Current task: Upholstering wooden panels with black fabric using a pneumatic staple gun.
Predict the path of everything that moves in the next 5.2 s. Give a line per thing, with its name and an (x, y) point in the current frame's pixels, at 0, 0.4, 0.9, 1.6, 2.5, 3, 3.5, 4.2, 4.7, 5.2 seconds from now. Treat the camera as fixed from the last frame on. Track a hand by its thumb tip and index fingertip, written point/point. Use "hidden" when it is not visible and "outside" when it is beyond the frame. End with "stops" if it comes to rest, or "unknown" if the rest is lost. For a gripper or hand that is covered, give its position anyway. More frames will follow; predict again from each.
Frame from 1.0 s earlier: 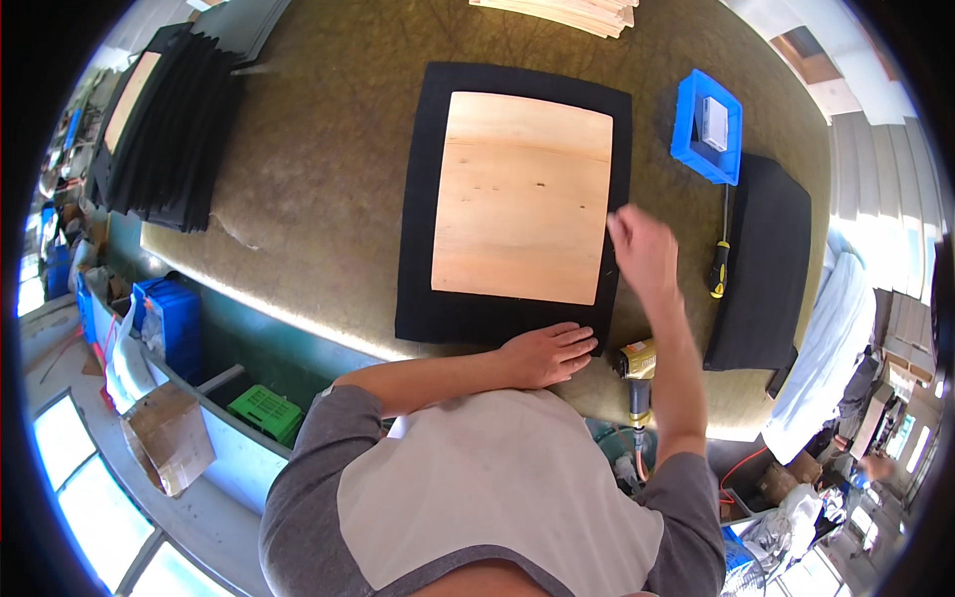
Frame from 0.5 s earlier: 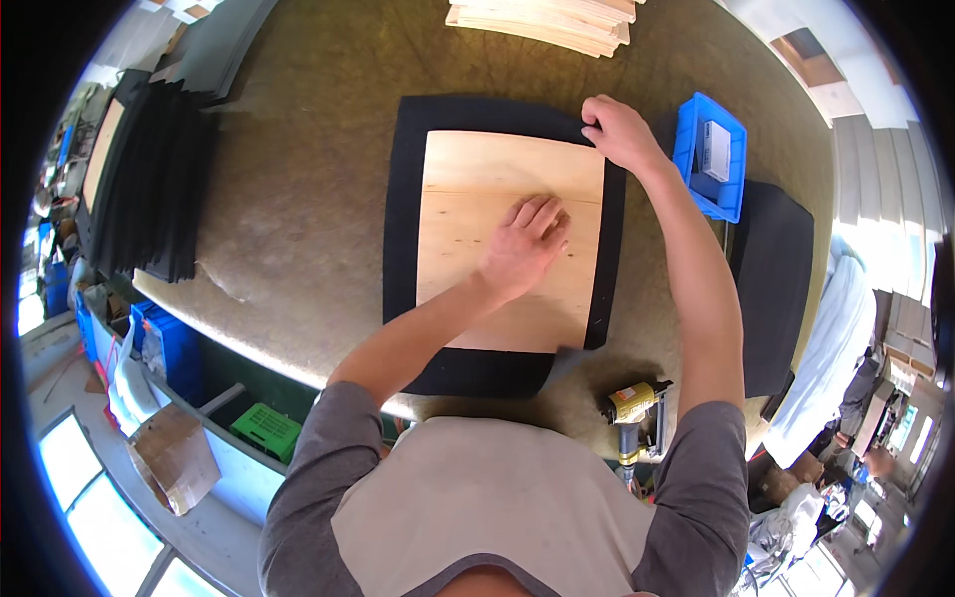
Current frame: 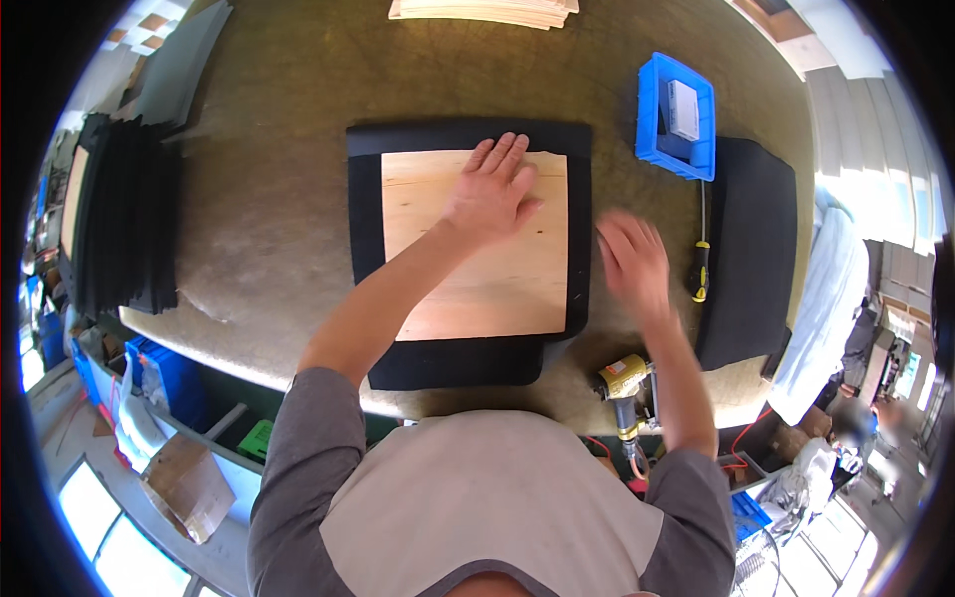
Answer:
yellow pneumatic staple gun: (627, 391) (632, 389) (605, 175) (600, 176) (467, 146) (642, 286) (662, 298) (662, 298) (666, 280) (609, 330)
black fabric sheet: (470, 361) (475, 359) (475, 358) (464, 359) (474, 356) (465, 351) (488, 341) (478, 312) (500, 307) (464, 284)
light wooden panel: (475, 245) (483, 240) (482, 240) (484, 241) (477, 248) (485, 234) (476, 232) (470, 218) (479, 214) (482, 206)
left hand: (537, 200)/(526, 170) (544, 197)/(534, 167) (545, 198)/(535, 172) (441, 168)/(420, 134) (424, 168)/(414, 151) (410, 165)/(404, 152) (507, 238)/(513, 209) (544, 308)/(553, 248) (565, 277)/(571, 238) (568, 255)/(582, 233)
right hand: (610, 248)/(608, 229) (617, 410)/(653, 380) (602, 193)/(611, 197) (593, 193)/(591, 186) (465, 165)/(466, 166) (609, 298)/(634, 244) (555, 359)/(551, 349) (546, 288)/(562, 282) (651, 306)/(681, 276) (594, 346)/(598, 342)

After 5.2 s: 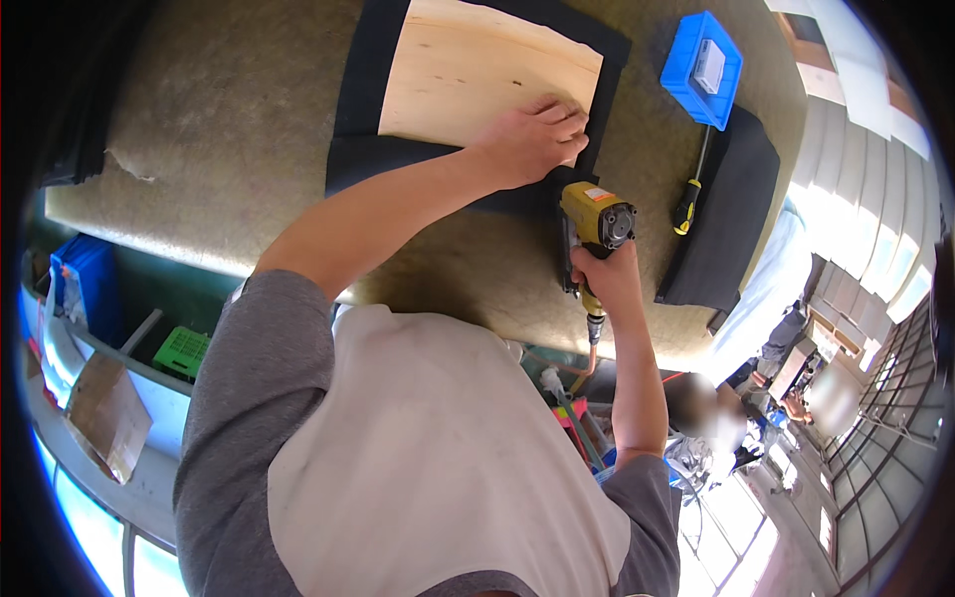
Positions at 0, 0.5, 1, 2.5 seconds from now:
yellow pneumatic staple gun: (594, 236) (596, 221) (477, 198) (607, 262)
black fabric sheet: (440, 161) (463, 177) (420, 171) (469, 173)
left hand: (562, 153)/(582, 135) (429, 155)/(444, 88) (433, 126)/(452, 96) (493, 19)/outside
right hand: (574, 250)/(577, 248) (576, 235)/(575, 234) (471, 228)/(482, 229) (587, 279)/(606, 263)

